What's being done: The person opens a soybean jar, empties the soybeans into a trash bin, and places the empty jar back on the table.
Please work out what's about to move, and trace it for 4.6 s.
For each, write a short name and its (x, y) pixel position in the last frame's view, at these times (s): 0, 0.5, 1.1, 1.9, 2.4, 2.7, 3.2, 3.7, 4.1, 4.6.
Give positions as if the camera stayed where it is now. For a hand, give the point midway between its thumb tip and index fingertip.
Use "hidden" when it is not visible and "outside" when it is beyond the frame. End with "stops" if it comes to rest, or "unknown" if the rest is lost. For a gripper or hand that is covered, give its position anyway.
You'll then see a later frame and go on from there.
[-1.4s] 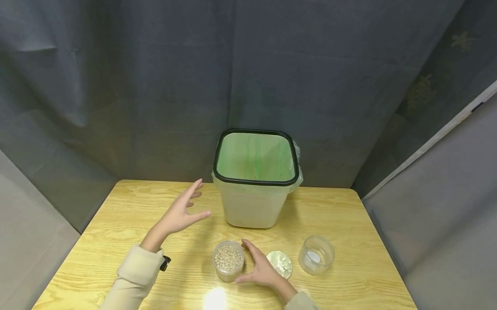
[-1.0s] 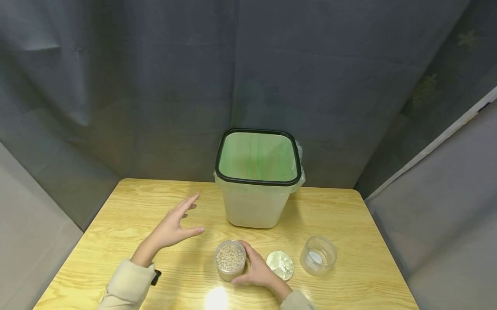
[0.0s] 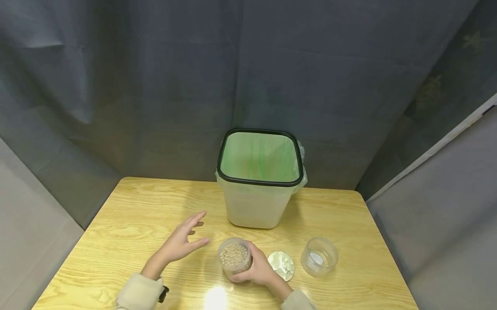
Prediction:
clear plastic jar of soybeans: (235, 258) (248, 250) (253, 243) (253, 239) (252, 240) (251, 234) (252, 234) (253, 232) (253, 237) (254, 237)
round clear plastic lid: (234, 253) (246, 246) (249, 242) (248, 237) (247, 239) (246, 231) (248, 231) (248, 229) (249, 234) (249, 234)
left hand: (216, 224) (220, 224) (241, 231) (260, 236) (258, 237) (259, 227) (254, 229) (258, 225) (257, 231) (257, 231)
right hand: (242, 254) (255, 248) (261, 243) (261, 238) stops

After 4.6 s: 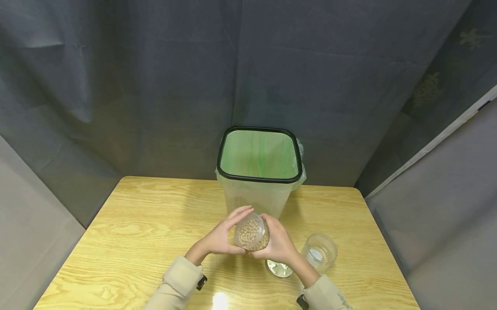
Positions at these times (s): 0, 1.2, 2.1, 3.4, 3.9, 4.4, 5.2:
round clear plastic lid: (249, 231) (249, 230) (248, 225) (211, 223) (200, 239) (204, 251) (204, 256)
left hand: (257, 228) (258, 227) (258, 223) (221, 221) (212, 236) (213, 244) (214, 247)
right hand: (261, 232) (261, 231) (261, 229) (267, 230) (268, 231) stops

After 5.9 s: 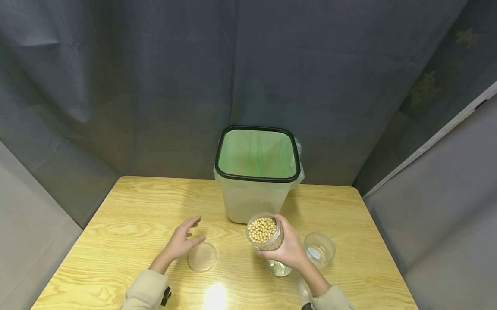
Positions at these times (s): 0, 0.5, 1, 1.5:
left hand: (212, 224) (212, 200) (212, 181) (219, 166)

